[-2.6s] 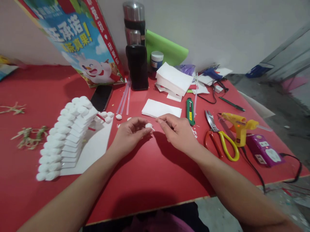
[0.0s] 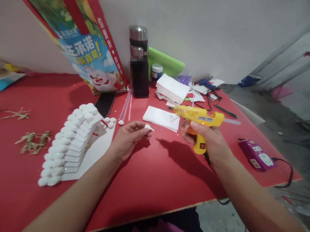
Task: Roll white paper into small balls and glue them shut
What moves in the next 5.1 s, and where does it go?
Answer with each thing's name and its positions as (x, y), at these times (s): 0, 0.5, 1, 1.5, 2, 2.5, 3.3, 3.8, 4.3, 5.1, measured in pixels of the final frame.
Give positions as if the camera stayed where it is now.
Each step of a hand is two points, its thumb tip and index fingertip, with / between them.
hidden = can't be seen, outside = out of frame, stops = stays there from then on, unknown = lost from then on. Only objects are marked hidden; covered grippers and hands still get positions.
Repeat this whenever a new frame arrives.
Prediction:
yellow hot glue gun: (200, 120) (174, 131) stops
right hand: (190, 123)/(187, 131) (165, 137)/(168, 149) (165, 137)/(168, 149) (166, 137)/(168, 149) (165, 137)/(168, 149) (165, 137)/(169, 148) (165, 136)/(170, 149) stops

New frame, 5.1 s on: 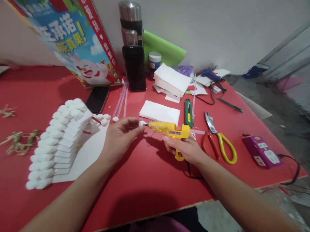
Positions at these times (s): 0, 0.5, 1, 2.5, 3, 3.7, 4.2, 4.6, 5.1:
small white paper ball: (142, 124) (143, 125) (144, 127) (145, 128) (146, 129) (142, 123) (139, 121) (142, 117) (133, 115)
yellow hot glue gun: (174, 131) (182, 125) (183, 124) (237, 121) stops
scissors with red and yellow handles: (216, 137) (216, 137) (216, 137) (216, 137) (215, 136) (214, 129) (161, 134) (161, 129) (163, 128)
left hand: (146, 127)/(141, 123) (146, 127)/(141, 124) (147, 128)/(143, 126) (147, 128)/(147, 127) (149, 129)/(149, 127) (146, 124)/(142, 121) (141, 123)/(136, 117) (147, 122)/(141, 114) (138, 119)/(132, 113)
right hand: (163, 137)/(169, 150) (171, 129)/(172, 143) (172, 128)/(173, 142) (222, 121)/(227, 125) (219, 144)/(224, 137) (195, 138)/(201, 118) (150, 148)/(156, 126) (150, 143)/(158, 124) (152, 142)/(159, 122)

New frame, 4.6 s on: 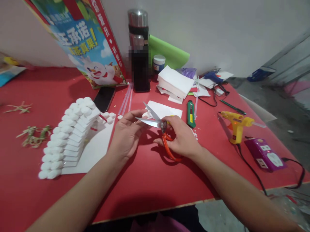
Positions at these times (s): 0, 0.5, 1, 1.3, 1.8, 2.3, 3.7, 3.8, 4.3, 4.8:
small white paper ball: (146, 115) (138, 113) (142, 116) (149, 121) (149, 120) (150, 121) hidden hidden hidden hidden
scissors with red and yellow handles: (164, 127) (165, 126) (166, 129) (164, 130) (164, 133) (165, 134) (166, 134) (166, 135) (172, 144) (177, 148)
left hand: (151, 120)/(145, 113) (142, 117)/(137, 112) (145, 120)/(141, 115) (151, 124)/(146, 120) (152, 124)/(148, 122) (152, 125)/(148, 122) (154, 128)/(151, 126) (154, 128)/(151, 125) (161, 138)/(157, 132) (166, 143)/(163, 139)
right hand: (153, 140)/(161, 123) (155, 140)/(162, 121) (156, 144)/(161, 124) (154, 147)/(160, 125) (154, 144)/(160, 128) (155, 142)/(161, 128) (153, 148)/(163, 130) (153, 148)/(163, 130) (161, 154)/(170, 140) (166, 159)/(175, 145)

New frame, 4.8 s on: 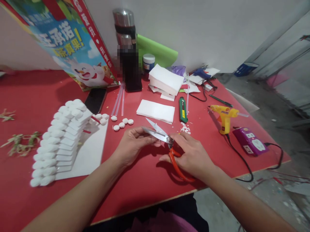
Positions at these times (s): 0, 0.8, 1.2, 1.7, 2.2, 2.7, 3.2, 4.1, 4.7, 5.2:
small white paper ball: hidden (155, 132) (144, 121) (129, 113) (143, 124) (146, 128) hidden hidden hidden (111, 117)
scissors with red and yellow handles: (170, 143) (188, 137) (191, 141) (170, 150) (179, 141) (171, 136) stops
left hand: (159, 138)/(156, 136) (158, 136)/(157, 130) (148, 124)/(144, 120) (134, 116)/(129, 111) (146, 127)/(144, 124) (149, 130)/(149, 127) (152, 133)/(154, 130) (114, 121)/(115, 126) (115, 122)/(118, 126) (135, 125)/(138, 125)
right hand: (160, 154)/(169, 140) (181, 143)/(186, 133) (185, 145)/(190, 136) (173, 153)/(174, 152) (180, 145)/(180, 139) (145, 129)/(155, 132) (144, 132)/(156, 135) (166, 110)/(164, 113) (165, 116)/(165, 119) (164, 117)/(164, 121)

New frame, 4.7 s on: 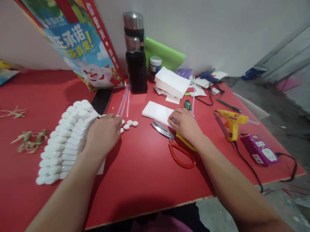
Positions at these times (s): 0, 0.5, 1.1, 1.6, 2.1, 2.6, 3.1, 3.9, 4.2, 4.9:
white paper sheet: (159, 113) (159, 113) (159, 113) (160, 113) (159, 114) (160, 106) (156, 145) (161, 135) (162, 136) (161, 140)
left hand: (120, 123)/(123, 127) (140, 127)/(143, 127) (146, 129)/(149, 128) (145, 127)/(148, 127) (146, 128)/(148, 126) (145, 124)/(144, 117) (151, 129)/(147, 114) (145, 124)/(144, 123) (143, 126)/(143, 124) (154, 132)/(151, 119)
right hand: (170, 119)/(170, 122) (169, 120)/(169, 124) (168, 120)/(169, 124) (169, 124)/(169, 123) (172, 122)/(172, 126) (176, 113)/(176, 116) (162, 123)/(160, 132) (160, 127)/(156, 120) (164, 124)/(162, 124) (155, 135)/(159, 130)

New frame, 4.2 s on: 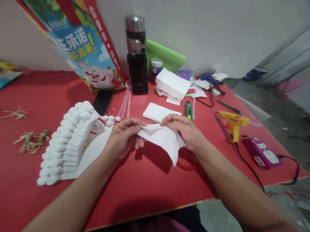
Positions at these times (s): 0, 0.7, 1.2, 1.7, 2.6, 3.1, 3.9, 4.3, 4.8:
white paper sheet: (163, 138) (161, 142) (166, 139) (168, 134) (167, 146) (168, 149) (166, 137) (162, 130) (174, 153)
left hand: (143, 127)/(144, 125) (155, 133)/(152, 121) (148, 129)/(147, 126) (148, 128)/(147, 127) (157, 137)/(155, 134) (155, 134)/(154, 134) (147, 127)/(146, 125) (144, 124)/(143, 121) (152, 136)/(153, 135)
right hand: (165, 126)/(162, 125) (156, 136)/(160, 131) (163, 132)/(159, 126) (177, 124)/(175, 123) (156, 138)/(158, 138) (156, 139)/(161, 139) (163, 131)/(157, 128) (170, 128)/(159, 125) (163, 125)/(156, 125)

